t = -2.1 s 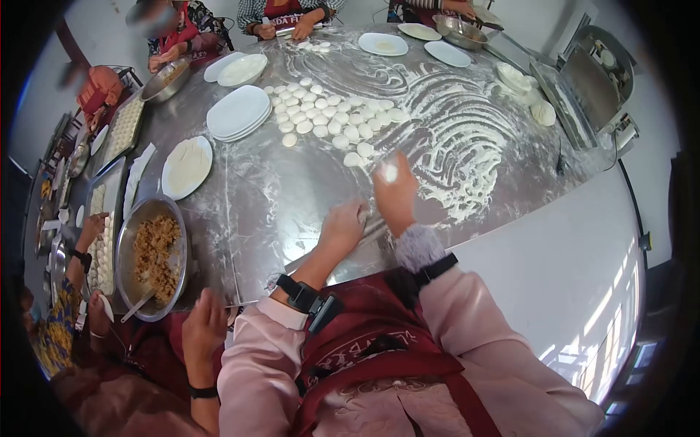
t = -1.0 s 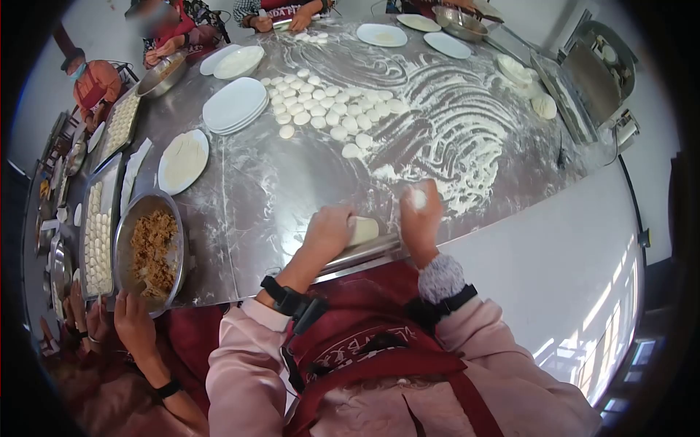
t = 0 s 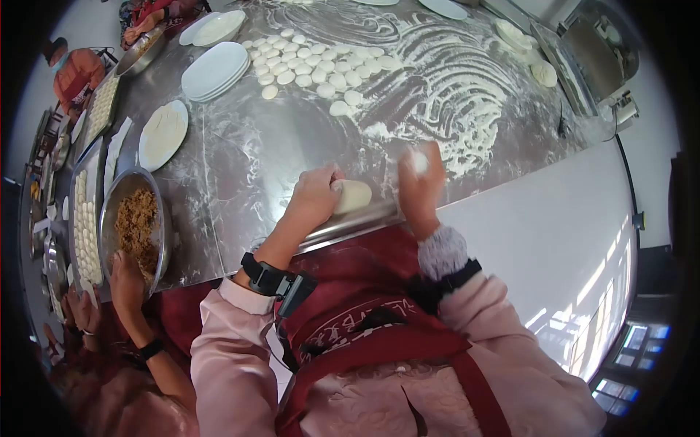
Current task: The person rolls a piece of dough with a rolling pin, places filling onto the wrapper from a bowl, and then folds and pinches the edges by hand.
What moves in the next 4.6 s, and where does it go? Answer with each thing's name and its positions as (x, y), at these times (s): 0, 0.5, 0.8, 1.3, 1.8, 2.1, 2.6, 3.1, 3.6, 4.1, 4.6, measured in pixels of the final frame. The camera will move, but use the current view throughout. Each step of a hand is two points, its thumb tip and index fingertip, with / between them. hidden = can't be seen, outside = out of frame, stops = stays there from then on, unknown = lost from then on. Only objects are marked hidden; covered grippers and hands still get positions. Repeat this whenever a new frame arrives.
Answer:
steel rolling pin with handle: (350, 226) (350, 216) (348, 217) (350, 223) (339, 226) (331, 225) (351, 217) (331, 224) (345, 236) (342, 222) (338, 212)
round dough wrapper: (352, 197) (352, 190) (352, 193) (353, 193) (345, 193) (167, 127) (163, 132) stops
white dough piece: (339, 108) (339, 108) (339, 108) (339, 108) (339, 108) (339, 108) (338, 113) (291, 177) (350, 206) (352, 199) (350, 195)
left hand: (338, 182)/(338, 178) (339, 184)/(341, 179) (338, 181)/(341, 175) (338, 181)/(339, 175) (336, 189)/(335, 175) (178, 130)/(173, 129) (347, 124)/(350, 112) (292, 175)/(289, 170) (350, 197)/(342, 193) (353, 194)/(348, 190) (354, 188)/(348, 184)
right hand: (399, 154)/(410, 156) (390, 138)/(400, 137) (394, 146)/(404, 147) (397, 150)/(408, 147) (405, 155)/(413, 156) (400, 147)/(409, 148) (401, 150)/(414, 138) (402, 148)/(407, 144) (413, 162)/(415, 152) (409, 143)/(420, 140) (393, 137)/(402, 130)

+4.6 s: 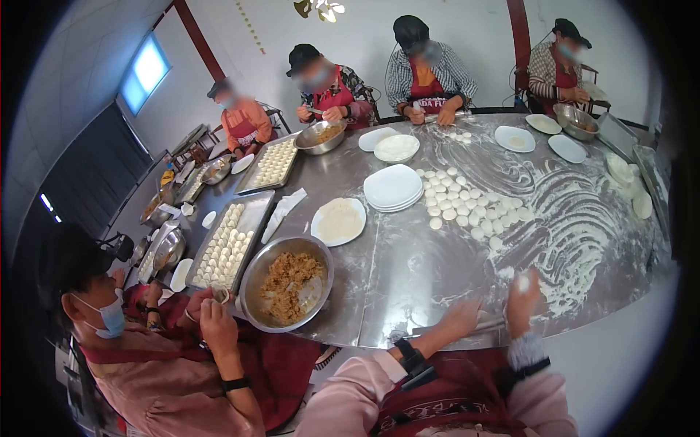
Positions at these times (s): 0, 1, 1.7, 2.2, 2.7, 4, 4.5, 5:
left hand: (481, 313)/(477, 308) (487, 300)/(485, 297) (474, 308)/(474, 305) (477, 310)/(478, 306) (474, 309)/(473, 307) stops
right hand: (517, 280)/(524, 275) (506, 262)/(516, 258) (519, 292)/(525, 293) (518, 291)/(525, 291) (516, 284)/(523, 282) (520, 290)/(526, 294) (518, 290)/(524, 291) (523, 291)/(530, 288)

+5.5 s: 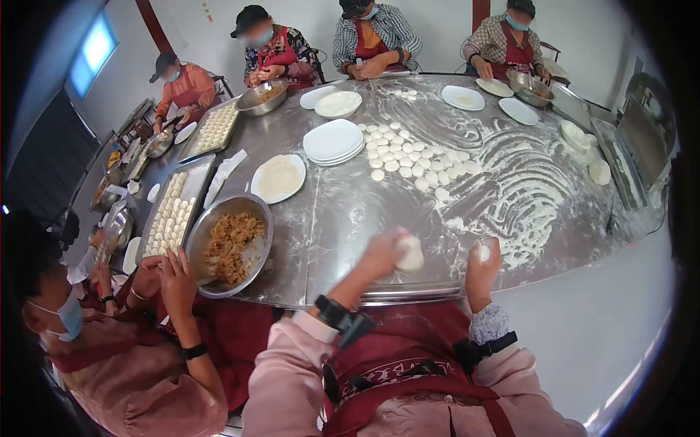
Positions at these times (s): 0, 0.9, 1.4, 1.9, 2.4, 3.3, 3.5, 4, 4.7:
steel rolling pin with handle: (409, 293) (444, 267) (442, 261) (417, 281) (415, 289) (419, 268) (419, 289) (420, 293) (418, 266)
white dough piece: (408, 253) (280, 177) stops
white dough piece: hidden hidden hidden hidden (416, 264) (429, 260) (427, 272) (429, 272) (434, 273)
bunch of small dough rounds: (448, 167) (460, 159) (466, 192) (385, 223) (369, 221) stops
left hand: (409, 248)/(406, 236) (470, 168)/(468, 150) (467, 206)/(479, 195) (390, 247)/(410, 233) (415, 261)/(413, 255) (428, 250)/(425, 249) (421, 261)/(419, 257) (424, 261)/(421, 256) (436, 249)/(436, 244)
right hand: (474, 247)/(480, 244) (467, 244)/(475, 243) (464, 240)/(472, 238) (470, 237)/(476, 238) (472, 239)/(477, 242) (453, 211)/(463, 212) (468, 239)/(476, 240) (470, 245)/(477, 244) (456, 208)/(464, 210)

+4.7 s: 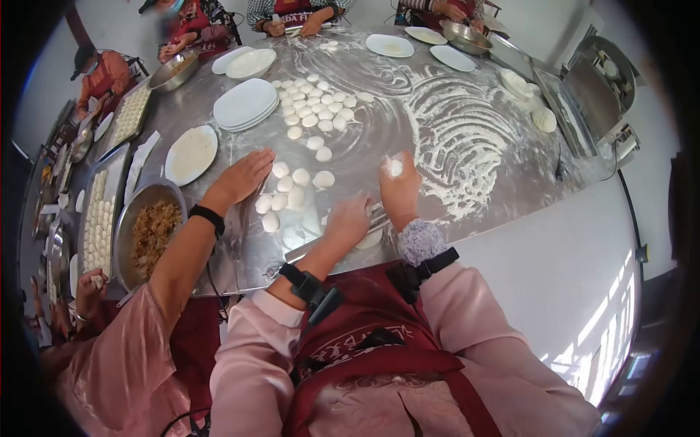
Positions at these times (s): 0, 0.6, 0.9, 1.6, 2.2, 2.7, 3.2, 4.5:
steel rolling pin with handle: (350, 231) (356, 244) (352, 230) (354, 253) (355, 258) (340, 260) (340, 256) (357, 248)
white dough piece: (369, 236) (369, 225) (366, 238) (360, 232) (355, 233) (332, 222) (192, 151) (192, 151)
white dough piece: (270, 222) (270, 222) (270, 222) (270, 222) (270, 222) (270, 222) (273, 228) (361, 232)
left hand: (368, 208)/(367, 203) (361, 214)/(360, 211) (359, 214)/(360, 209) (350, 219)/(351, 214) (345, 222)/(346, 220) (325, 217)/(320, 210) (274, 213)/(273, 208) (357, 225)/(353, 222)
right hand: (385, 159)/(396, 161) (400, 183)/(408, 180) (388, 164)/(398, 164) (404, 192)/(413, 194) (408, 199)/(416, 200) (410, 200)/(416, 204) (406, 191)/(413, 193) (403, 188)/(411, 186)

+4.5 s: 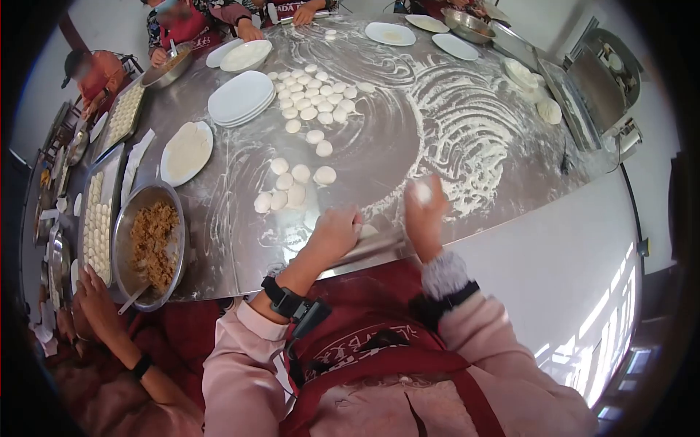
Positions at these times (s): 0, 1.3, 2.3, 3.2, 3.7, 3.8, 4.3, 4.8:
steel rolling pin with handle: (361, 249) (359, 257) (361, 253) (358, 259) (359, 256) (353, 239) (346, 259) (345, 260)
white dough piece: (364, 231) (366, 231) (364, 227) (355, 233) (360, 230) (363, 237) (282, 165) (186, 149)
left hand: (360, 225)/(356, 222) (355, 216)/(353, 214) (355, 222)/(357, 216) (347, 216)/(350, 210) (348, 217)/(352, 212) (360, 216)/(364, 209) (258, 160)/(255, 158) (300, 192)/(300, 189)
right hand: (409, 186)/(417, 184) (410, 188)/(420, 187) (412, 192)/(420, 192) (414, 196)/(423, 196) (414, 194)/(421, 197) (400, 170)/(408, 172) (415, 197)/(420, 199) (412, 189)/(421, 190)

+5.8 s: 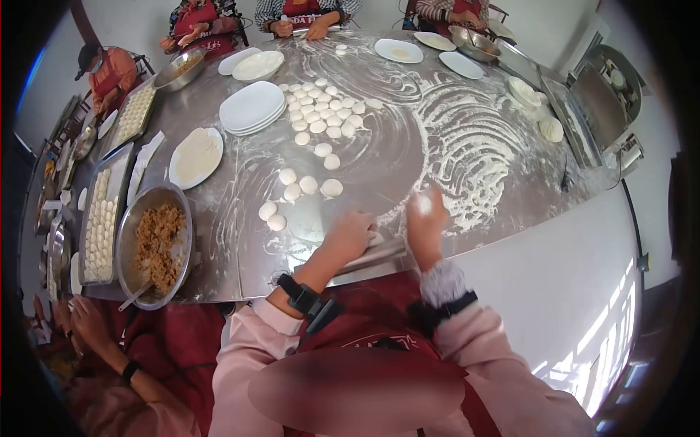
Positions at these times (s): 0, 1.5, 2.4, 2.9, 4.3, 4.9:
steel rolling pin with handle: (363, 256) (363, 267) (362, 252) (362, 253) (356, 256) (349, 268)
white dough piece: (373, 238) (368, 242) (371, 232) (371, 232) (369, 236) (190, 151)
left hand: (373, 230)/(369, 226) (357, 230)/(357, 224) (364, 218)/(363, 215) (364, 224)/(365, 218) (365, 230)/(367, 221) (258, 203)/(255, 193)

